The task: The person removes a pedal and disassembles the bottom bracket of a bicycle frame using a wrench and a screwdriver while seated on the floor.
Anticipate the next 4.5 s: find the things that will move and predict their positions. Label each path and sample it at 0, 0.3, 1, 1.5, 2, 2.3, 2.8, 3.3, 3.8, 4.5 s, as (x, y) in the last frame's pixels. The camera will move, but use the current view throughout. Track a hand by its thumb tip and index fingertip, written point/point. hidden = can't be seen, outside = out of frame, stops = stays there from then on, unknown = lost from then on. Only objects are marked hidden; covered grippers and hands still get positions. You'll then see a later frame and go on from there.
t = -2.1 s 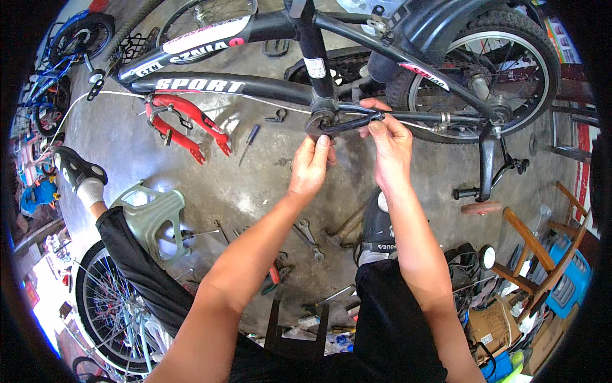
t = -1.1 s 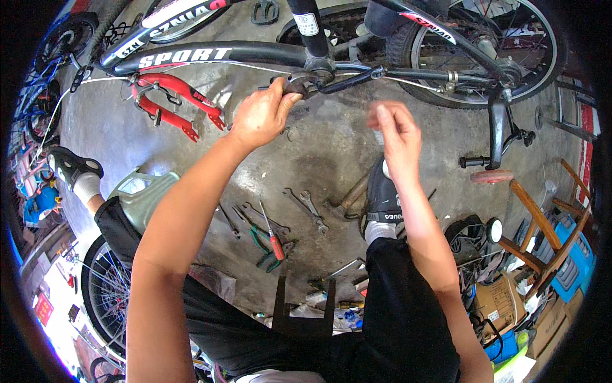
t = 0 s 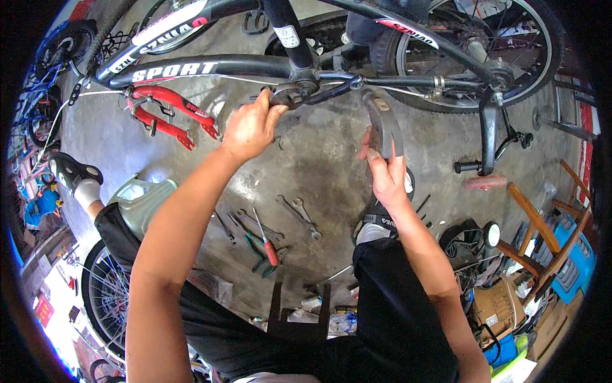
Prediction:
claw hammer with wooden handle: (381, 124) (379, 113) (342, 90) (402, 120) (348, 117) (356, 112) (346, 96) (351, 88) (347, 89) (346, 90)
black crank arm: (333, 92) (333, 92) (333, 92) (333, 92) (333, 92) (333, 92) (333, 92) (341, 99) (342, 101) (332, 95)
right hand: (368, 155)/(371, 134) (367, 137)/(363, 114) (330, 112)/(333, 101) (375, 122)/(383, 124) (347, 131)/(356, 114) (345, 118)/(352, 98) (346, 110)/(349, 90) (350, 101)/(352, 88) (346, 98)/(365, 83) (338, 102)/(345, 82)

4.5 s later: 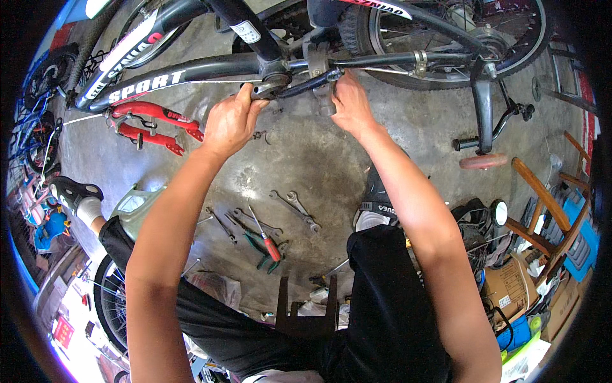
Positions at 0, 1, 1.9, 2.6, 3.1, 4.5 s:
large dark adjustable wrench: (256, 94) (250, 100) (250, 101) (251, 100) (249, 104) (262, 84)
claw hammer with wooden handle: (322, 77) (337, 81) (311, 85) (320, 82) (317, 83) (325, 67)
left hand: (262, 101)/(248, 95) (266, 105)/(245, 107) (265, 105)/(249, 103) (265, 105)/(250, 99) (263, 109)/(244, 112) (277, 93)/(260, 93)
right hand: (321, 90)/(327, 68) (321, 96)/(328, 80) (302, 95)/(306, 83) (300, 91)/(309, 86) (304, 85)/(313, 84) (305, 75)/(312, 74)

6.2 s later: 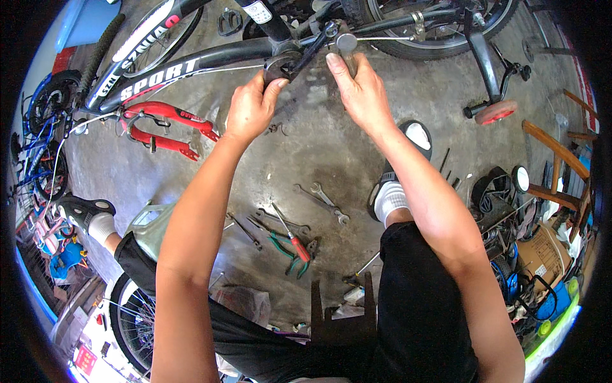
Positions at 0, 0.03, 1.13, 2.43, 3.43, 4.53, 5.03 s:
large dark adjustable wrench: (271, 75) (272, 74) (270, 77) (280, 86) (274, 79) (235, 40) (262, 150)
claw hammer with wooden handle: (346, 53) (348, 53) (349, 50) (355, 62) (363, 56) (355, 76) (350, 80)
black SPORT children's bicycle: (272, 26) (272, 26) (272, 26) (272, 26) (272, 26) (286, 14) (296, 55)
left hand: (285, 80)/(276, 80) (285, 80)/(276, 79) (281, 84)/(272, 85) (291, 91)/(278, 93) (283, 85)/(261, 93) (285, 82)/(281, 81) (273, 156)/(255, 165)
right hand: (329, 57)/(346, 70) (331, 56)/(346, 70) (345, 64)/(363, 68) (351, 74)/(363, 70) (355, 68)/(366, 64) (350, 91)/(366, 83) (347, 91)/(361, 80)

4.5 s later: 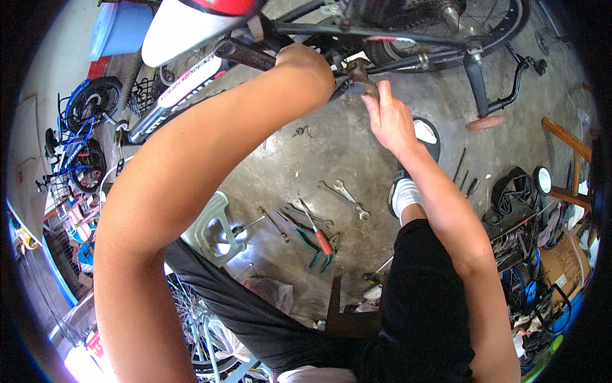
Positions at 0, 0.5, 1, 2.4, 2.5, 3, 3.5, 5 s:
large dark adjustable wrench: (260, 59) (289, 150) (309, 111) (265, 183) (270, 187) (281, 190) stops
claw hammer with wooden handle: (366, 84) (363, 89) (364, 93) (362, 181) (365, 184) (351, 189) stops
black SPORT children's bicycle: (296, 38) (306, 71) stops
left hand: (303, 93)/(301, 92) (298, 156)/(284, 163) (318, 115)/(305, 119) (285, 175)/(281, 178) (288, 178)/(286, 180) stops
right hand: (363, 98)/(379, 89) (361, 98)/(375, 87) (365, 103)/(376, 95) (349, 181)/(368, 180) (354, 176)/(372, 175) (337, 127)/(356, 133) (323, 103)/(327, 108) (313, 127)/(312, 119)

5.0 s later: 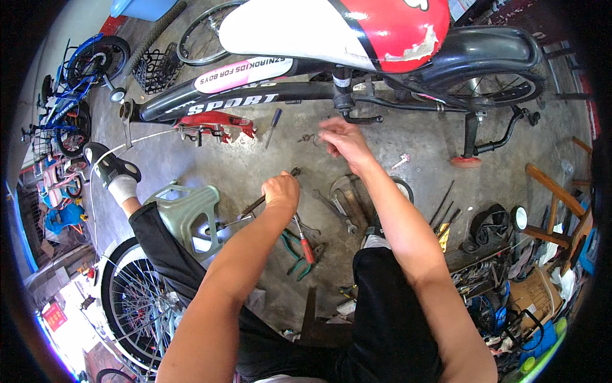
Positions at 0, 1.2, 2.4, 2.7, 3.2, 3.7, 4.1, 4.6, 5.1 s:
small metal lock nut: hidden hidden hidden hidden (343, 113) (355, 119) (375, 119) (366, 151) (337, 149)
right hand: (322, 136)/(321, 128) (328, 127)/(331, 125) (341, 107)/(348, 111) (342, 107)/(342, 114) (338, 111)/(348, 115) (344, 120)/(362, 118) (361, 122)/(382, 112) (359, 160)/(369, 148) (346, 162)/(358, 147)

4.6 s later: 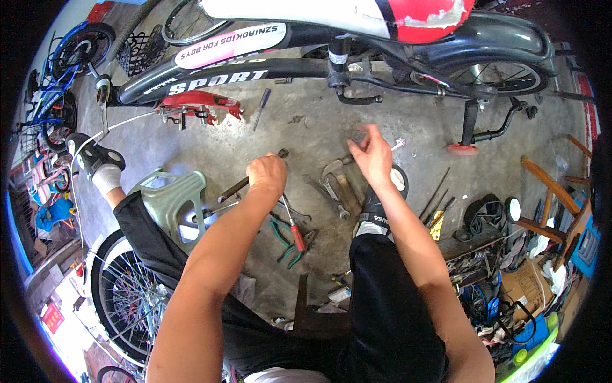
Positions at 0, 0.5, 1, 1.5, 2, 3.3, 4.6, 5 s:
black crank arm: (360, 101) (360, 101) (360, 101) (360, 101) (360, 101) (360, 101) (372, 100) (373, 101)
small metal lock nut: (360, 134) (329, 132) stops
right hand: (351, 144)/(362, 131) (337, 145)/(350, 130) (333, 89)/(338, 94) (334, 88)/(339, 97) (333, 87)/(327, 94) (328, 95)/(326, 100) (338, 92)/(337, 99) (339, 93)/(330, 92)

